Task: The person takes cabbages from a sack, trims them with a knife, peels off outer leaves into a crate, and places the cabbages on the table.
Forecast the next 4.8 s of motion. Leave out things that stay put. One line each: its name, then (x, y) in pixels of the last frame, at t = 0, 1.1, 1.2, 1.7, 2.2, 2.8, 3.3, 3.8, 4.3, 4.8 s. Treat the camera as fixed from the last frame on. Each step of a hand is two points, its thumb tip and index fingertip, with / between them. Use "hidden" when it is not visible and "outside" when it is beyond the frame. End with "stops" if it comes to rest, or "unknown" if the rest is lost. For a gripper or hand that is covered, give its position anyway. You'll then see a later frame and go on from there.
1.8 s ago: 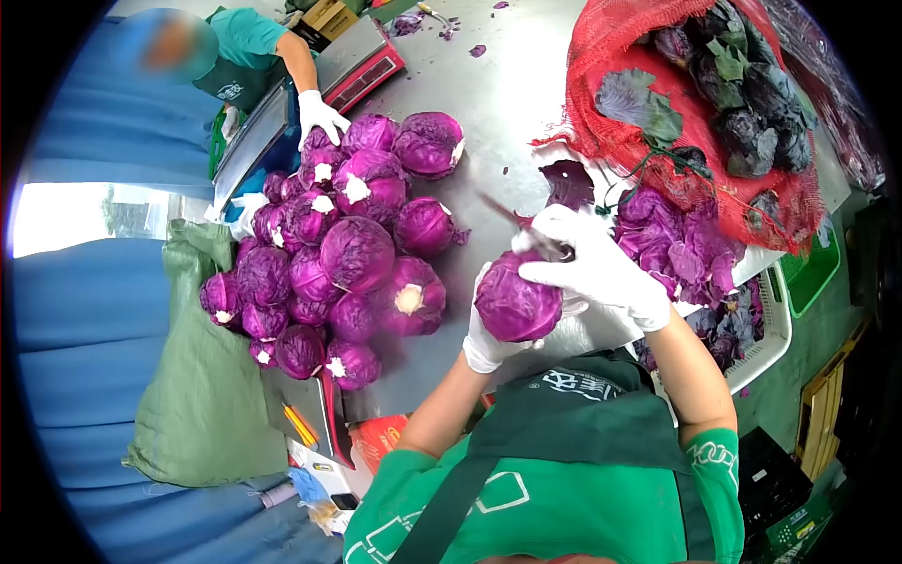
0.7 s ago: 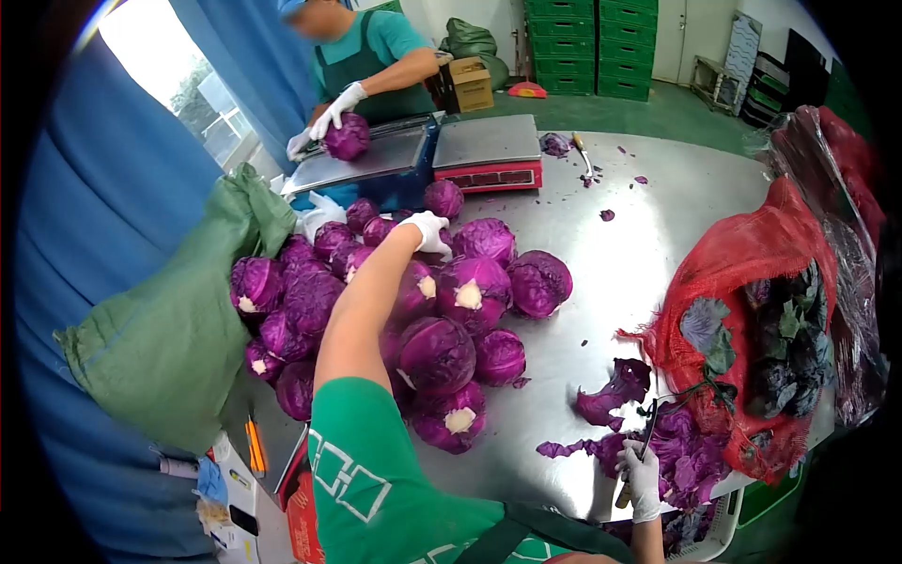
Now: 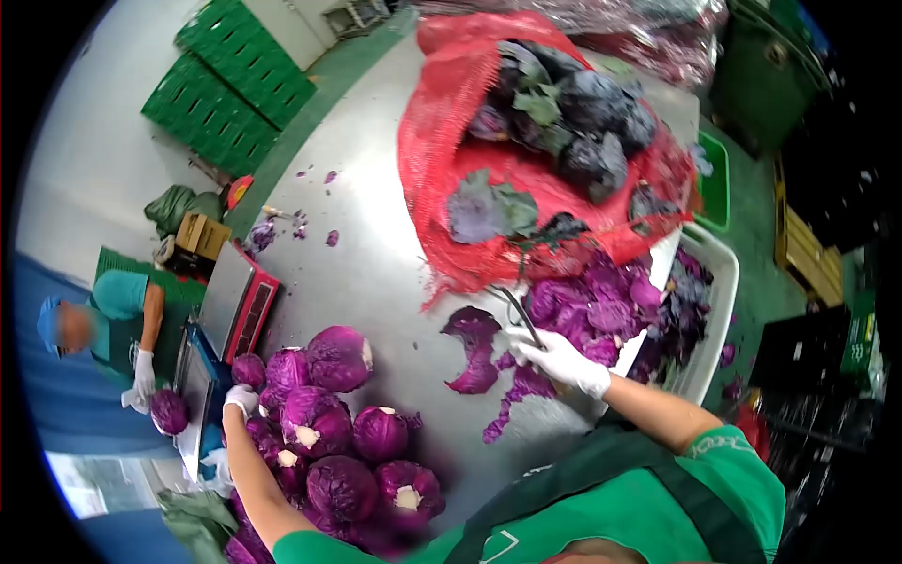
curved knife with wooden handle: (531, 330) (731, 340) (710, 344) (671, 301) (655, 263) (670, 256) (533, 80) (499, 42) (481, 42) (453, 28)
red mesh sack of cabbages: (543, 152) (543, 152) (543, 152) (541, 149) (510, 191) (528, 190) (521, 182) (526, 178) (521, 175) (507, 171)
heap of loose purple leaves: (588, 310) (684, 306) stops
left hand: (252, 391)/(247, 380) (547, 149)/(510, 102) (497, 129)/(453, 84) (437, 124)/(447, 117) (313, 172)/(324, 160) (408, 169)/(369, 148) (432, 106)/(425, 104) (408, 91)/(407, 81) (390, 80)/(384, 72) (363, 80)/(361, 73)
right hand: (517, 347)/(505, 330) (722, 332)/(723, 320) (702, 338)/(701, 326) (656, 307)/(653, 292) (641, 268)/(638, 248) (658, 255)/(657, 230) (543, 82)/(535, 76) (497, 49)/(502, 50) (485, 42)/(490, 39) (451, 27)/(454, 26)

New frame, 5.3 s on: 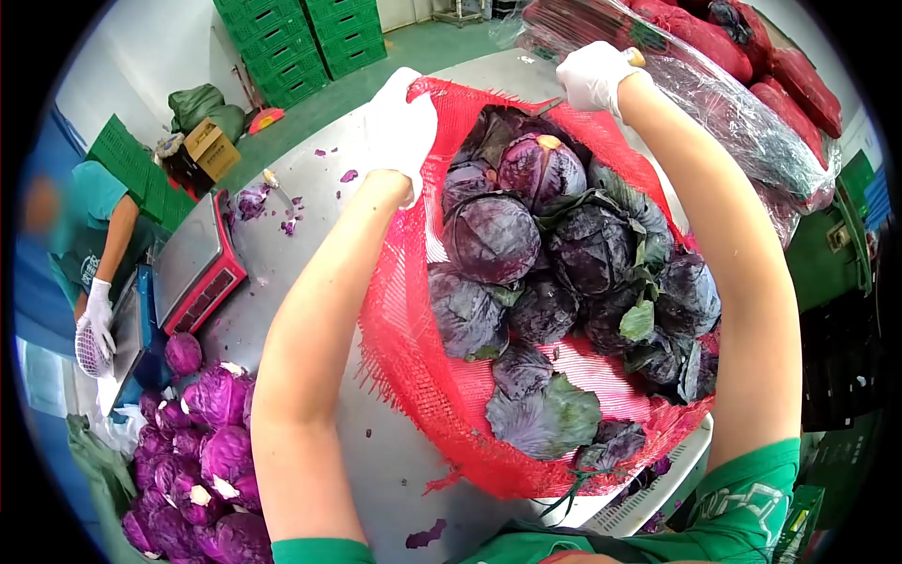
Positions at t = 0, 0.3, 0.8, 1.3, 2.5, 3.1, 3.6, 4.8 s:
curved knife with wooden handle: (572, 94) (573, 101) (555, 94) (607, 54) (706, 459) (636, 523) (685, 536) (608, 534)
red mesh sack of cabbages: (543, 289) (541, 288) (514, 287) (545, 293) (616, 299) (598, 320) stops
purple cabbage with dark outer leaves: hidden hidden hidden hidden (679, 282) (679, 282) (682, 279) (539, 511)
left hand: (421, 92)/(419, 82) (408, 91)/(408, 84) (356, 115)/(359, 112) (377, 246)/(369, 236) (589, 383)/(579, 340) (455, 534)/(412, 518) (715, 350)/(716, 327) (564, 542)/(548, 511)
right hand: (580, 89)/(580, 87) (582, 99)/(584, 99) (548, 99)/(551, 98) (596, 48)/(621, 64) (698, 452)/(694, 438) (630, 517)/(623, 505) (683, 528)/(680, 517) (601, 532)/(614, 521)

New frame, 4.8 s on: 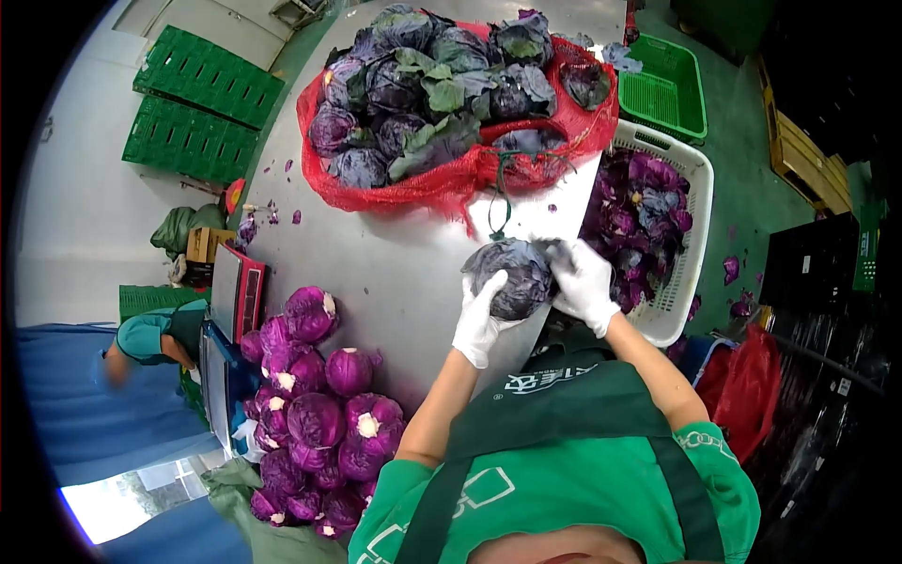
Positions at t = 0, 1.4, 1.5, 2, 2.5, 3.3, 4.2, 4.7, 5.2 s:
curved knife with wooden handle: (561, 257) (575, 202) (606, 184) (547, 271) (550, 272) (626, 206) (540, 254) (494, 299) (505, 307)
purple cabbage with dark outer leaves: (510, 278) (512, 283) (518, 278) (503, 282) (514, 283) (498, 293) (494, 314) (489, 319) (483, 320)
bunch of dark outer leaves: hidden (542, 231) (542, 231) (542, 231) (534, 238) (655, 213) stops
left hand: (501, 272)/(486, 258) (516, 299)/(510, 242) (537, 297)/(516, 241) (523, 284)/(498, 241) (529, 291)/(506, 237) (498, 294)/(473, 262) (497, 326)/(458, 293) (485, 333)/(459, 296) (477, 326)/(440, 305)
right hand: (550, 257)/(554, 240) (558, 216)/(573, 205) (585, 207)/(598, 178) (559, 299)/(564, 292) (551, 287)/(553, 279) (617, 227)/(608, 228) (541, 258)/(540, 250) (496, 315)/(497, 290) (508, 315)/(503, 290)

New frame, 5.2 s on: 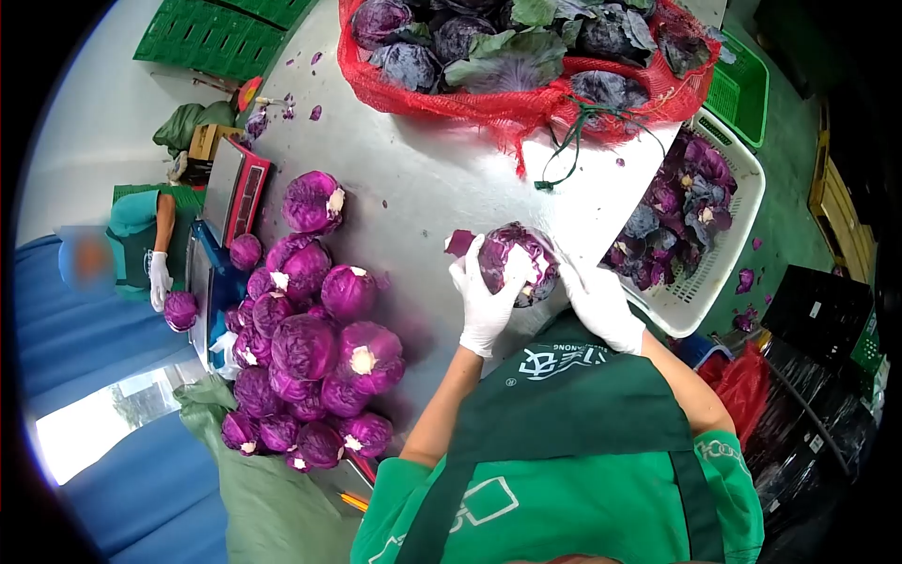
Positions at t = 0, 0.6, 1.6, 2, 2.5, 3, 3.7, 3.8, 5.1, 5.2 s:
curved knife with wooden handle: (558, 258) (584, 215) (573, 200) (539, 236) (543, 232) (589, 208) (573, 208) (520, 238) (531, 255) (528, 251)
large cupped purple leaf: hidden hidden hidden hidden hidden hidden (530, 227) (546, 177) stops
left hand: (516, 271)/(478, 237) (513, 275)/(476, 255) (524, 273)/(490, 236) (518, 277)/(498, 230) (507, 284)/(468, 241) (540, 313)/(507, 235) (535, 306)/(479, 246) (538, 301)/(490, 236) (542, 277)/(483, 226) (544, 276)/(482, 224)
right hand: (561, 269)/(558, 238) (589, 225)/(586, 221) (565, 199)/(557, 183) (543, 248)/(532, 223) (537, 257)/(542, 218) (580, 223)/(586, 202) (563, 224)/(563, 199) (530, 257)/(524, 216) (545, 270)/(542, 224) (544, 266)/(535, 221)

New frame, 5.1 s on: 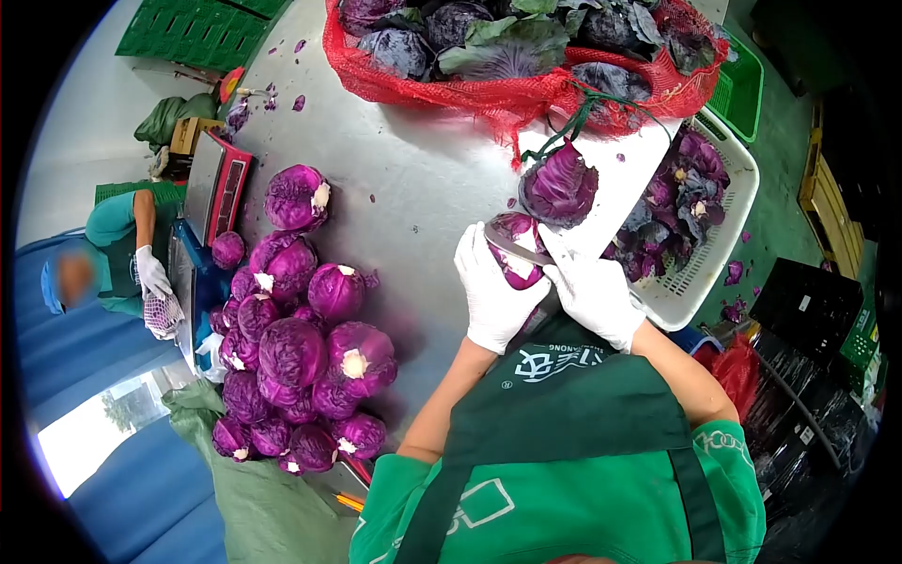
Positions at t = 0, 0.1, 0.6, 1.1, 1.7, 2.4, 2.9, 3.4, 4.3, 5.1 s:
curved knife with wooden handle: (531, 255) (529, 251) (564, 191) (538, 228) (527, 234) (521, 244) (552, 188) (518, 234) (694, 152) (542, 236)
purple cabbage with dark outer leaves: (513, 252) (514, 251) (511, 260) (517, 266) (530, 269) (532, 267) (518, 270) (487, 274) (485, 279) (486, 268)
large cupped purple leaf: (560, 186) (560, 186) (560, 186) (560, 186) (560, 186) (560, 186) (560, 186) (560, 186) (625, 151) (629, 171)
left hand: (542, 278)/(480, 224) (545, 276)/(480, 223) (538, 284)/(470, 239) (537, 297)/(477, 237) (542, 296)/(515, 222) (538, 296)/(523, 222) (514, 309)/(506, 244) (500, 310)/(472, 237) (480, 287)/(455, 244) (510, 293)/(444, 244)
right hand: (546, 270)/(543, 223) (545, 266)/(537, 220) (563, 193)/(564, 182) (536, 267)/(538, 216) (545, 250)/(550, 235) (556, 244)/(559, 233) (548, 204)/(555, 198) (514, 260)/(531, 234) (692, 173)/(703, 163) (527, 254)/(522, 234)

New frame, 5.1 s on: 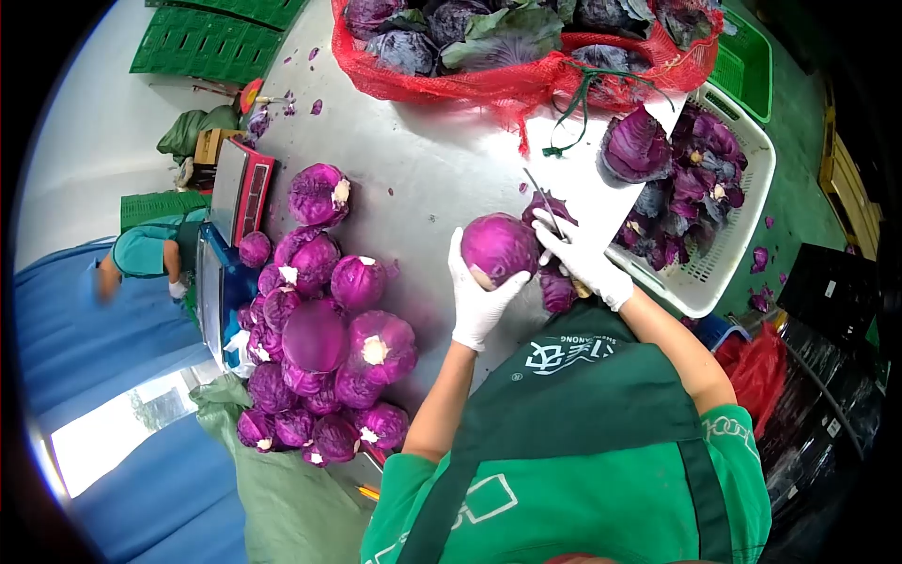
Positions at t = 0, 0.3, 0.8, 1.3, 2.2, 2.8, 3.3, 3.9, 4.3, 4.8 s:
curved knife with wooden handle: (552, 217) (651, 166) (559, 233) (567, 237) (606, 190) (559, 245) (562, 211) (571, 236) (555, 217) (532, 260)
purple cabbage with dark outer leaves: (499, 251) (489, 255) (524, 250) (545, 241) (556, 249) (543, 241) (550, 247) (528, 265) stops
large cupped purple leaf: (634, 148) (670, 129) (696, 168) stops
left hand: (523, 275)/(457, 229) (486, 272)/(462, 232) (544, 271)/(493, 223) (571, 272)/(516, 210) (573, 278)/(528, 214) (565, 261)/(513, 203) (567, 268)/(520, 205) (543, 285)/(495, 240) (546, 275)/(511, 239) (543, 289)/(516, 228)
right hand: (538, 234)/(534, 218) (656, 181)/(657, 163) (548, 263)/(548, 223) (582, 258)/(582, 217) (599, 187)/(590, 177) (575, 262)/(569, 213) (566, 228)/(565, 195) (556, 252)/(553, 223) (567, 231)/(570, 229) (547, 271)/(528, 239)

